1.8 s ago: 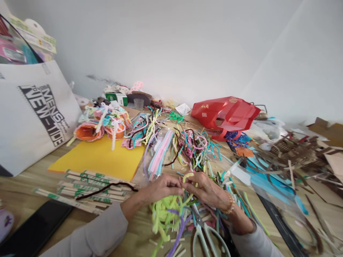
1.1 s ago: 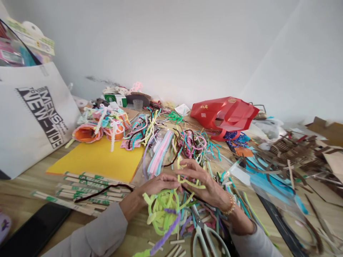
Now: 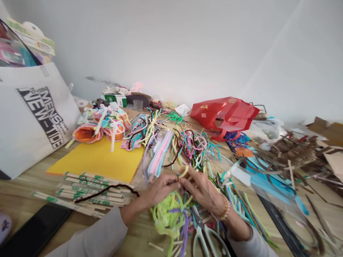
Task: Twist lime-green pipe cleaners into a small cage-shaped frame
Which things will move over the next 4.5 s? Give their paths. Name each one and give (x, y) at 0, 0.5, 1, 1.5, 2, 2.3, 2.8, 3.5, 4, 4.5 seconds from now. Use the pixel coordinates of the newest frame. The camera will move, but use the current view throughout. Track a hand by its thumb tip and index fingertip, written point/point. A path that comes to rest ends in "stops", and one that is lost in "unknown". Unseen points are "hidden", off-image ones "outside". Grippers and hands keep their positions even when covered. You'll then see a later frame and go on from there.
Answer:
lime-green pipe cleaner cage frame with a purple strand: (169, 213) (158, 213) (160, 216) (171, 220) (163, 207) (158, 215) (160, 215) (165, 213) (154, 217) (163, 218)
left hand: (185, 187)/(184, 193) (179, 182)/(178, 193) (182, 190)/(181, 199) (185, 189)/(179, 198) (178, 174)/(179, 183) (181, 182)/(179, 192) (182, 187)/(182, 197) (184, 183)/(183, 194) (180, 188)/(178, 198) unknown
right hand: (182, 181)/(179, 178) (182, 184)/(177, 178) (184, 188)/(182, 191) (183, 183)/(187, 188) (188, 171)/(186, 168) (184, 184)/(175, 181) (184, 185)/(182, 191) (186, 176)/(187, 186) (185, 188)/(176, 179) (184, 184)/(183, 188)

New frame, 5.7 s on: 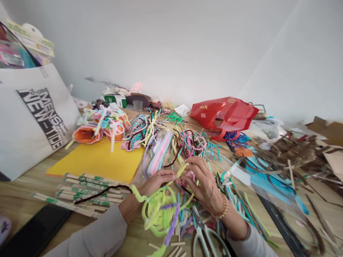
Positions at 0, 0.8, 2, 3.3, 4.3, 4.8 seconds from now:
lime-green pipe cleaner cage frame with a purple strand: (160, 211) (162, 219) (156, 216) (153, 218) (162, 221) (160, 218)
left hand: (177, 177)/(177, 183) (184, 188)/(183, 194) (182, 185)/(180, 193) (181, 183)/(178, 194) (185, 185)/(182, 195) (180, 179)/(176, 193)
right hand: (186, 177)/(181, 173) (183, 184)/(186, 191) (184, 186)/(178, 184) (184, 185)/(176, 180) (185, 183)/(182, 176) (186, 180)/(183, 185)

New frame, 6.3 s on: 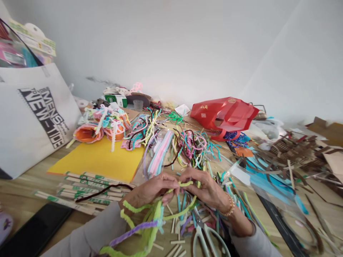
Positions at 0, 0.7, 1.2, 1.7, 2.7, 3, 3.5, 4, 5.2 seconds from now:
left hand: (179, 186)/(177, 197) (184, 187)/(184, 197) (183, 181)/(182, 193) (181, 181)/(177, 191) (183, 182)/(181, 189) (180, 177)/(177, 185) (183, 181)/(181, 188) (185, 185)/(183, 193) (184, 184)/(183, 191)
right hand: (183, 187)/(180, 185) (185, 184)/(186, 192) (184, 178)/(183, 183) (183, 184)/(177, 181) (183, 177)/(185, 187) (183, 184)/(178, 173) (185, 178)/(188, 184) (184, 177)/(188, 187) (185, 181)/(184, 184)

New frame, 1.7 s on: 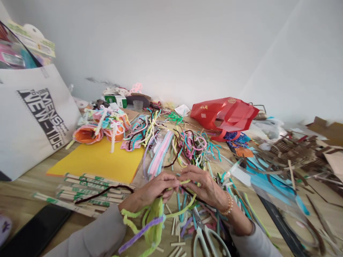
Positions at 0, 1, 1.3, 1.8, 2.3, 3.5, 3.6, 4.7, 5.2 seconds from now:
lime-green pipe cleaner cage frame with a purple strand: (153, 221) (154, 224) (152, 220) (156, 224) (157, 226) (155, 221) stops
left hand: (181, 182)/(177, 192) (183, 183)/(181, 190) (180, 178)/(177, 186) (183, 182)/(181, 189) (185, 186)/(183, 195) (184, 185)/(183, 193) (185, 187)/(185, 195) (181, 182)/(177, 190) (184, 186)/(182, 192)
right hand: (183, 185)/(177, 183) (183, 178)/(185, 188) (183, 185)/(178, 174) (185, 179)/(188, 185) (184, 178)/(188, 188) (185, 182)/(184, 185) (184, 182)/(184, 185) (184, 183)/(181, 185) (182, 182)/(186, 191)

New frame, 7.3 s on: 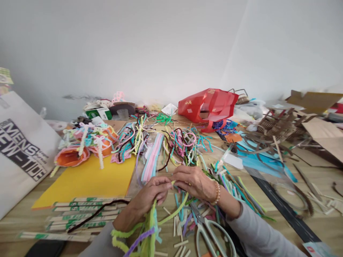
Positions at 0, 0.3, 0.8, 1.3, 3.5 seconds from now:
lime-green pipe cleaner cage frame with a purple strand: (146, 231) (146, 231) (151, 240) (147, 233) (165, 187)
left hand: (173, 186)/(171, 190) (175, 187)/(175, 193) (174, 191)/(177, 196) (174, 185)/(172, 191) (164, 174)/(165, 172)
right hand: (175, 184)/(171, 184) (176, 185)/(174, 187) (176, 186)/(183, 193) (174, 184)/(173, 187) (171, 179)/(166, 174)

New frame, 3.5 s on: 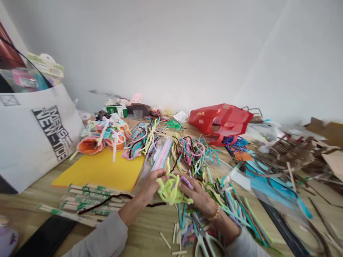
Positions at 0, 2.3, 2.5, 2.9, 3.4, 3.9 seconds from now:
lime-green pipe cleaner cage frame with a purple strand: (171, 191) hidden (163, 177) (173, 200) (170, 209) (172, 215)
pale yellow-green pipe cleaner: hidden (182, 172) (196, 156) (204, 152) (179, 172) (183, 192)
right hand: (178, 184)/(173, 178) (187, 179)/(183, 185) (194, 170)/(188, 170) (200, 171)/(192, 162) (188, 177)/(183, 177) (179, 192)/(177, 193)

